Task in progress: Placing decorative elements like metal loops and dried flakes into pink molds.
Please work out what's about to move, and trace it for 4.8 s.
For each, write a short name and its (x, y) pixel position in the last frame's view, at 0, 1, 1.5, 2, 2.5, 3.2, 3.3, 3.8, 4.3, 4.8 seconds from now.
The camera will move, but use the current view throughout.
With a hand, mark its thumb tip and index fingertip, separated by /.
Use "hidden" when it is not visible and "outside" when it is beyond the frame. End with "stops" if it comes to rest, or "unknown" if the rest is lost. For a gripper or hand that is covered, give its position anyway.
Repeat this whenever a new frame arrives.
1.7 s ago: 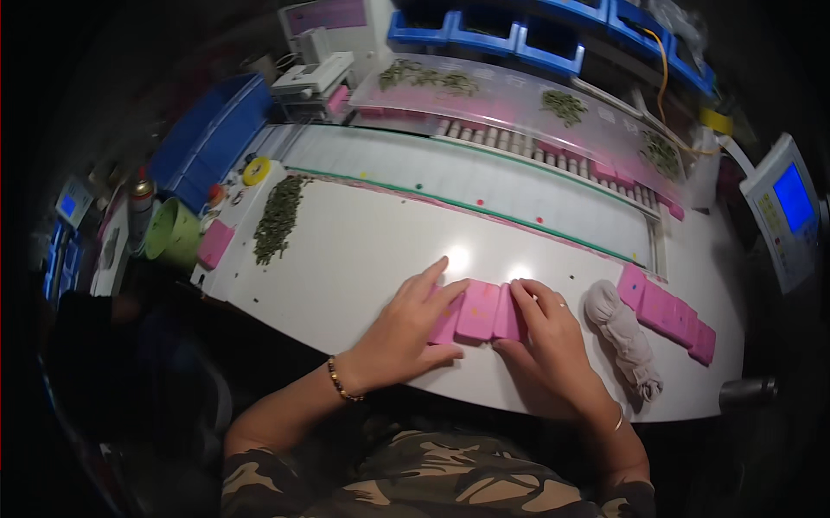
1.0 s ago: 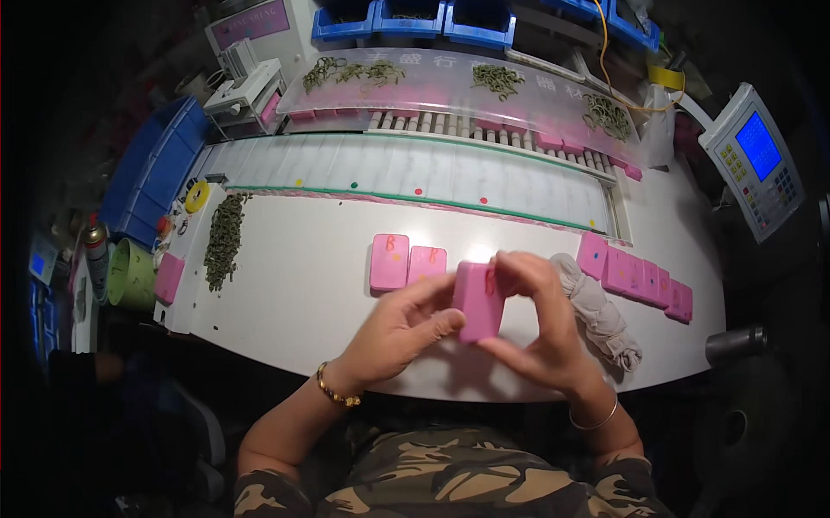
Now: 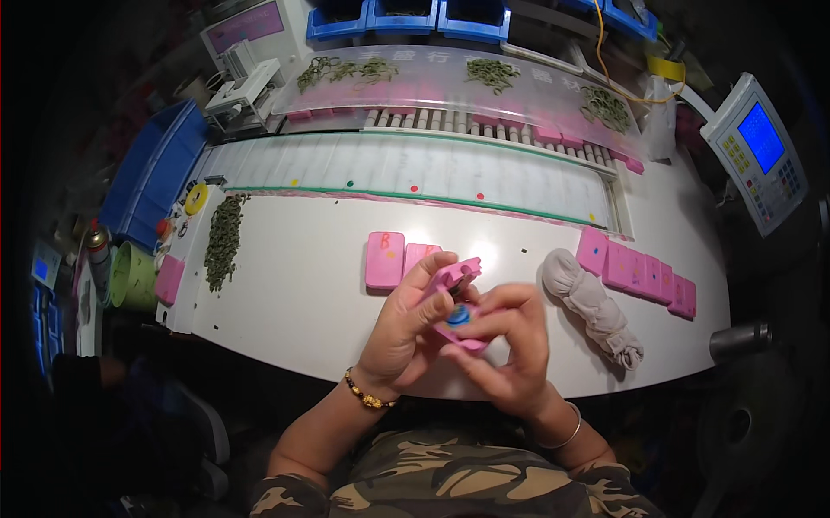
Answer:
pink rubber mold: (458, 306) (449, 326) (423, 314) (445, 354) (434, 328) (450, 128) (472, 199) (487, 287) (490, 331) (488, 331)
green wax ring: hidden (448, 316) (478, 296) (470, 306) (466, 300) hidden hidden hidden hidden hidden
left hand: (455, 302)/(454, 269) (445, 273)/(436, 300) (406, 251)/(432, 276) (468, 331)/(473, 329) (455, 317)/(455, 308) (453, 80)/(463, 96) (477, 148)/(488, 167) (488, 239)/(499, 247) (310, 45)/(311, 42) (330, 63)/(329, 62)
right hand: (455, 345)/(466, 320) (461, 322)/(467, 307) (489, 319)/(499, 323) (484, 341)/(492, 335) (476, 330)/(482, 328) (503, 304)/(507, 274) (502, 307)/(513, 273) (495, 315)/(491, 292) (499, 334)/(503, 324) (499, 338)/(503, 329)

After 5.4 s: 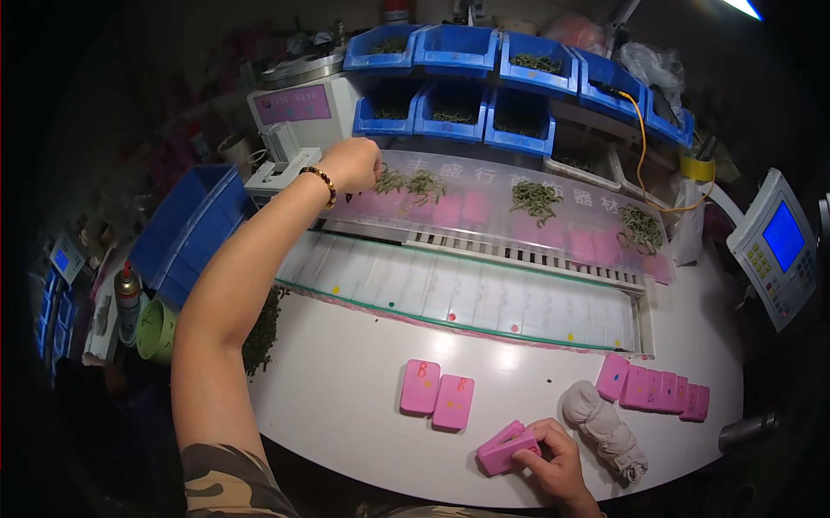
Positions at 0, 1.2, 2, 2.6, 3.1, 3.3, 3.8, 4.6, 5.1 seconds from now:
pink rubber mold: (506, 448) (517, 452) (508, 467) (506, 460) (511, 480) (501, 460) (480, 458) (517, 503) (514, 496)
tied gray cloth powder bag: (603, 430) (603, 430) (603, 430) (593, 423) (541, 450) (596, 447) (593, 420) (603, 451) (603, 451)
left hand: (368, 185)/(367, 177) (423, 178)/(430, 178) (484, 353)/(527, 381) (496, 367)/(528, 395) (499, 383)/(530, 387) (480, 373)/(517, 374) (446, 393)/(474, 364) (506, 452)/(511, 428) (498, 450)/(499, 427)
right hand: (514, 455)/(519, 445) (517, 455)/(521, 444) (488, 478)/(481, 468) (595, 426)/(585, 400) (538, 468)/(513, 446) (556, 469)/(540, 451) (585, 429)/(575, 402) (525, 457)/(523, 457) (513, 457)/(553, 424)

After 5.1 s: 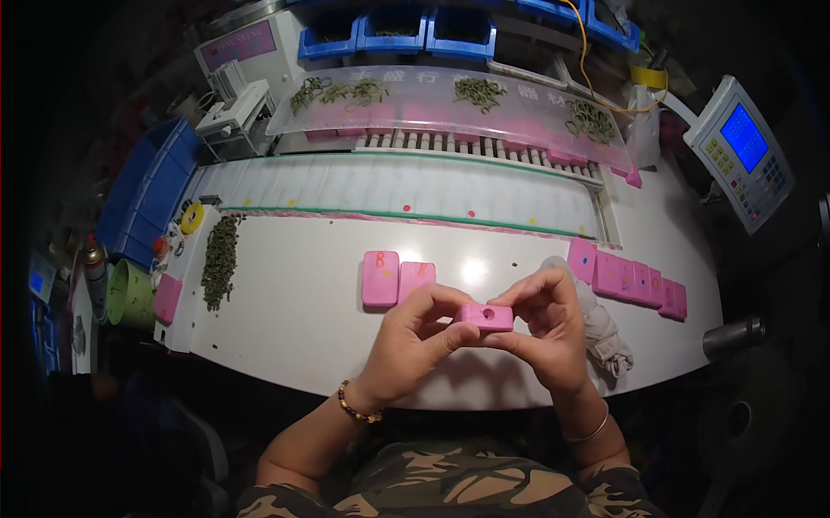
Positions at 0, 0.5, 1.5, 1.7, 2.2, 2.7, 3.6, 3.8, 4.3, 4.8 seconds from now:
pink rubber mold: (485, 319) (405, 234) (297, 166) (297, 166) (297, 166) (297, 166) (297, 166) (297, 166) (297, 166) hidden
pink rubber mold: (415, 281) (415, 281) (456, 312) (442, 311) (459, 313) (475, 331) (445, 326) (445, 328) (435, 316) (452, 363)
green wax ring: hidden hidden hidden hidden hidden hidden (440, 315) (442, 319) (475, 319) (473, 296)
left hand: (469, 329)/(467, 306) (414, 257)/(397, 231) (469, 353)/(480, 263) (458, 357)/(473, 270) (460, 357)/(459, 280) (458, 307)/(462, 291) (425, 270)/(429, 281) (427, 271)/(431, 278) (422, 253)/(440, 271) (471, 312)/(477, 312)
right hand: (487, 339)/(524, 295) (444, 273)/(461, 229) (449, 351)/(469, 285) (441, 348)/(460, 297) (480, 327)/(474, 283) (478, 324)/(467, 282) (455, 323)/(459, 311) (458, 328)/(461, 314) (481, 326)/(497, 314) (492, 336)/(498, 331)

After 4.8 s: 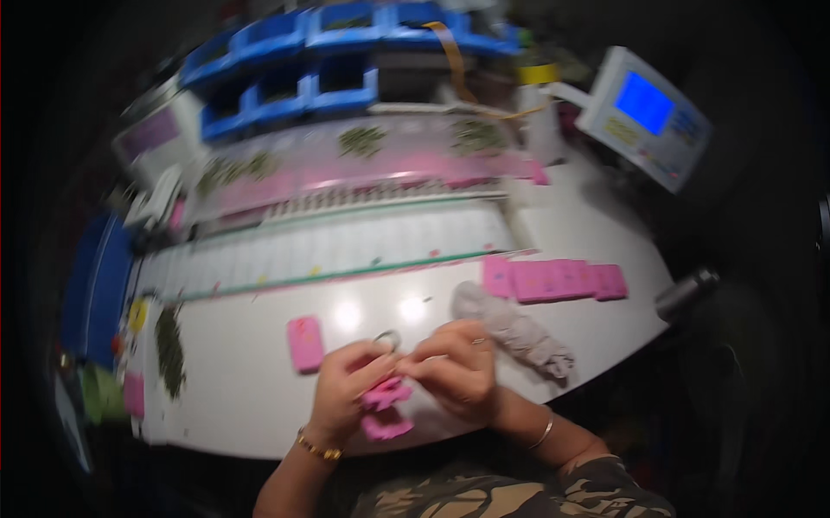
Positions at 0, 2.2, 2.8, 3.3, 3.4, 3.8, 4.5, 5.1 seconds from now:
pink rubber mold: (385, 407) (383, 412) (352, 413) (275, 211) (329, 264) (390, 331) (385, 341) (396, 355)
tied gray cloth powder bag: (515, 329) (515, 329) (515, 329) (515, 329) (515, 329) (515, 329) (493, 320) (429, 328)
left hand: (389, 356)/(398, 354) (391, 364)/(402, 361) (364, 361)/(376, 368) (277, 161)/(289, 170) (328, 213)/(339, 223) (366, 303)/(393, 302) (362, 290)/(392, 309) (369, 299)/(399, 305)
right hand: (413, 374)/(414, 370) (397, 352)/(397, 345) (406, 338)/(396, 328) (412, 351)/(406, 336) (411, 358)/(409, 329) (408, 353)/(389, 339) (503, 336)/(480, 298) (450, 345)/(407, 329)

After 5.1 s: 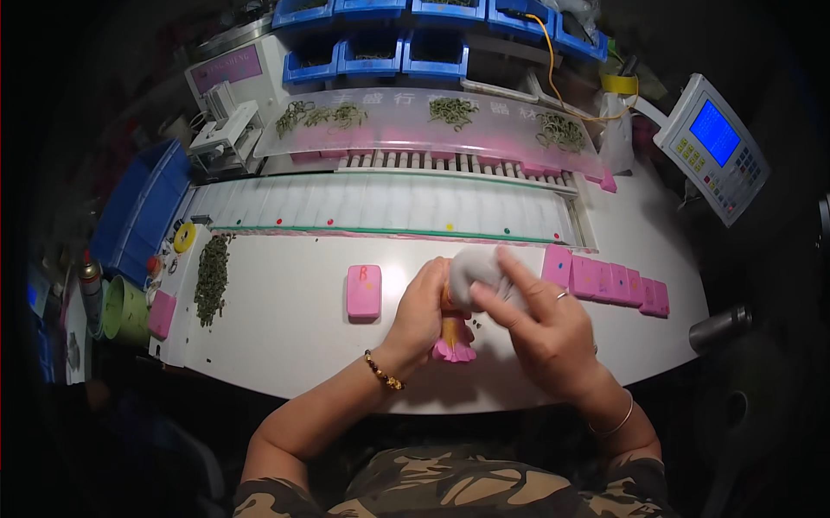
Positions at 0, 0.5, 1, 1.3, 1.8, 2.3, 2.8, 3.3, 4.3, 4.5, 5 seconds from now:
pink rubber mold: (453, 320) (420, 293) (423, 299) (438, 310) (476, 340) (484, 348) (477, 337) (475, 343) (463, 327) (463, 332) (483, 363)
tied gray cloth powder bag: (503, 293) (519, 282) (515, 285) (482, 320) (548, 313) stops
left hand: (439, 259)/(465, 272) (395, 244)/(430, 251) (388, 248)/(430, 248) (402, 261)/(430, 265) (453, 305)/(457, 307) (465, 329)/(465, 314) (455, 329)/(461, 319) (447, 330)/(458, 316) (430, 307)/(444, 301) (445, 334)/(448, 309) (458, 375)/(468, 335)
right hand: (512, 316)/(480, 290) (527, 308)/(502, 277) (508, 315)/(488, 288) (492, 349)/(454, 328) (462, 331)/(468, 307) (480, 329)/(486, 314) (470, 340)/(466, 315) (481, 338)/(468, 311) (469, 315)/(463, 290) (456, 343)/(466, 311) (487, 356)/(475, 310)

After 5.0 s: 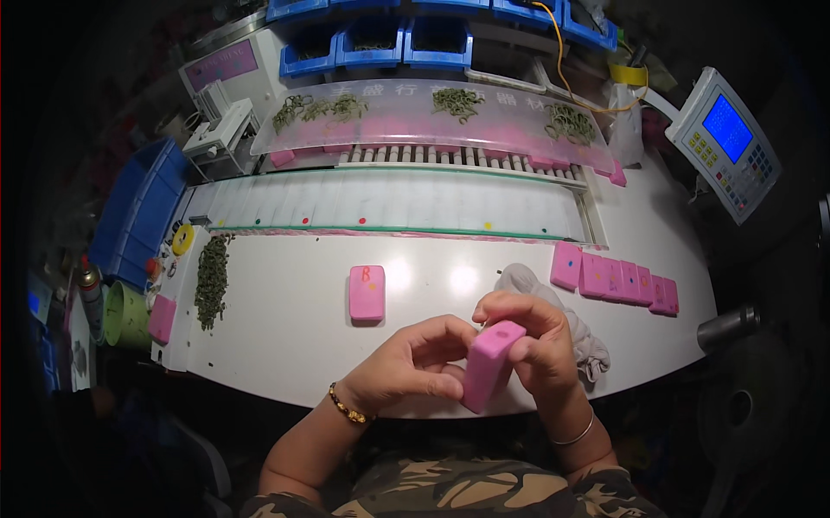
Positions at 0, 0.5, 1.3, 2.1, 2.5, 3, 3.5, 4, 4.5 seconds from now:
pink rubber mold: (490, 364) (490, 299) (317, 188) (286, 190) stops
pink rubber mold: (367, 294) (367, 294) (367, 294) (367, 294) (369, 291) (411, 300) (442, 369) (419, 332) (420, 360)
green wax ring: hidden hidden hidden hidden hidden hidden (444, 371) (410, 314) (414, 349)
left hand: (466, 384)/(476, 341) (483, 334)/(488, 293) (345, 193)/(324, 186) (349, 293)/(338, 268) (383, 312)/(359, 272) (412, 336)/(394, 287) (460, 399)/(456, 311) (381, 289)/(413, 276) (418, 301)/(414, 329)
right hand: (497, 366)/(484, 316) (520, 295)/(515, 252) (699, 218)/(710, 205) (721, 196)/(723, 189) (733, 207)/(732, 194) (507, 335)/(509, 273) (449, 398)/(438, 333) (425, 390)/(435, 367) (435, 349)/(436, 323)

